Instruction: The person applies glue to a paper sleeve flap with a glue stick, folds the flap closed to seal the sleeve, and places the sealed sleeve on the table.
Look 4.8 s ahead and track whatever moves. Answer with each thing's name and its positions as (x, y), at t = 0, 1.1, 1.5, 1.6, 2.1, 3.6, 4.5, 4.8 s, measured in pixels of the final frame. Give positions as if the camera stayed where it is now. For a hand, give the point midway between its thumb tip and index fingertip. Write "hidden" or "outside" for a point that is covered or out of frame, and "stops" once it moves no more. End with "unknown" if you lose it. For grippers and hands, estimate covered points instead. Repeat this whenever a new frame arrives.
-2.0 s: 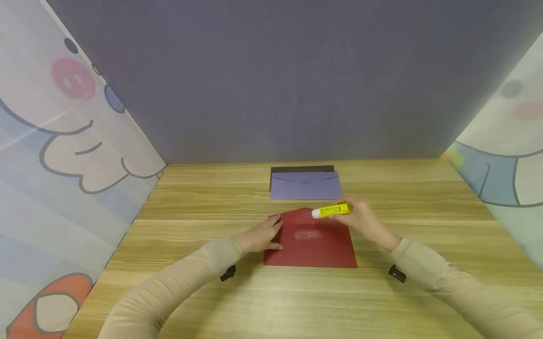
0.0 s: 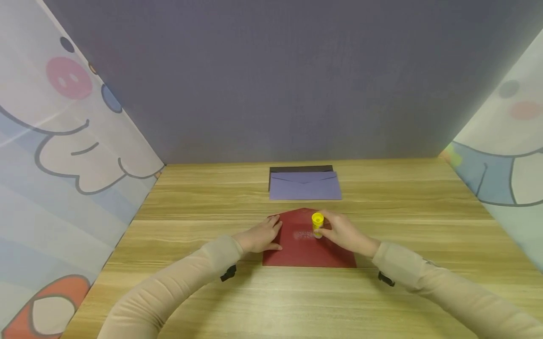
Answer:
yellow glue stick: (318, 225) (298, 224) (312, 224) (316, 224) (322, 225) (342, 213) (383, 188) (383, 188)
right hand: (315, 230) (295, 230) (309, 229) (313, 229) (323, 231) (348, 218) (387, 188) (387, 190)

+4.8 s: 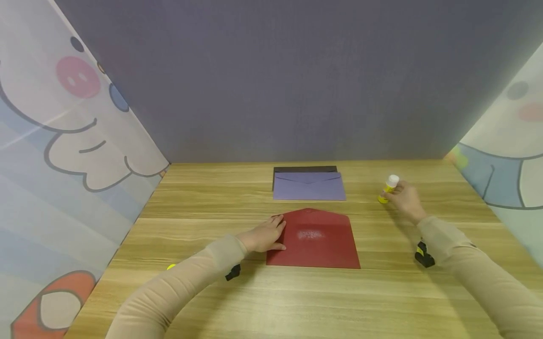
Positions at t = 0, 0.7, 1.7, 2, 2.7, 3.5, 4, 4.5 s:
right hand: (392, 191) (394, 192) (353, 217) (343, 228) (341, 229) (337, 237) (336, 242) (336, 242)

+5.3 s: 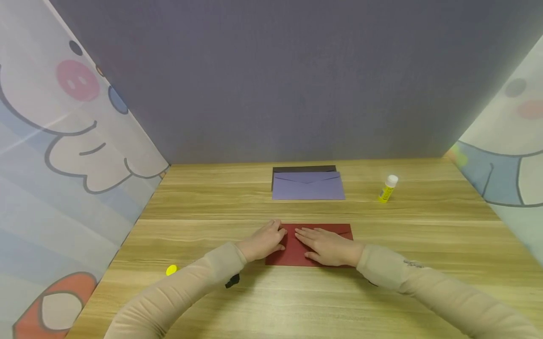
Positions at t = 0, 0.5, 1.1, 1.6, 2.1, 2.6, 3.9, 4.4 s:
left hand: (285, 245) (284, 246) (285, 246) (285, 246) (285, 246) (285, 246) (267, 241) (266, 245)
right hand: (301, 251) (307, 253) (327, 251) (320, 247) (305, 255) (319, 254) (360, 236) (364, 240)

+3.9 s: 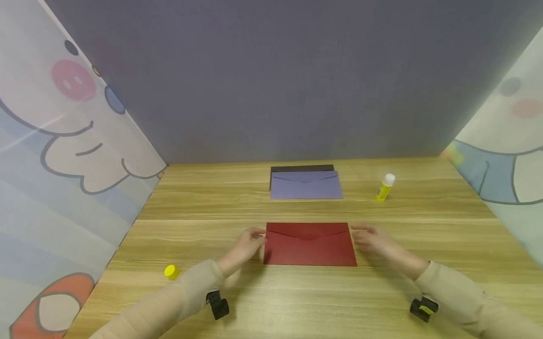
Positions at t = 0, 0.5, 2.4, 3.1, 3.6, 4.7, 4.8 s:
red paper envelope: (309, 244) (309, 244) (306, 195) stops
left hand: (265, 240) (265, 244) (268, 195) (269, 197) (271, 195) (280, 207) (281, 210)

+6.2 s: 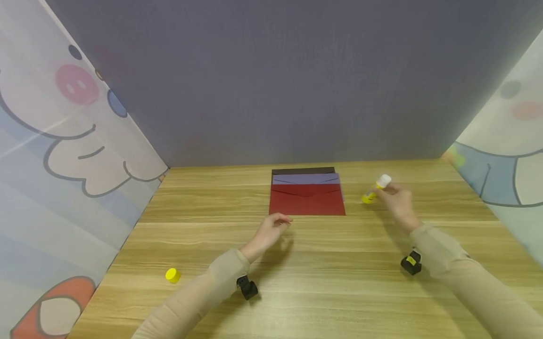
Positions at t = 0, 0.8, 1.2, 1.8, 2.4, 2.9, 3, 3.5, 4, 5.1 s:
yellow glue stick: (376, 189) (344, 196) (328, 203) (323, 207) (323, 211) (323, 216) (323, 215) (327, 210) (326, 214) (326, 216)
left hand: (291, 225) (305, 224) (312, 220) (311, 225) (309, 231) (310, 234) (310, 234) (311, 226) (313, 231) (313, 232)
right hand: (381, 188) (351, 196) (335, 203) (326, 205) (326, 210) (326, 212) (326, 212) stops

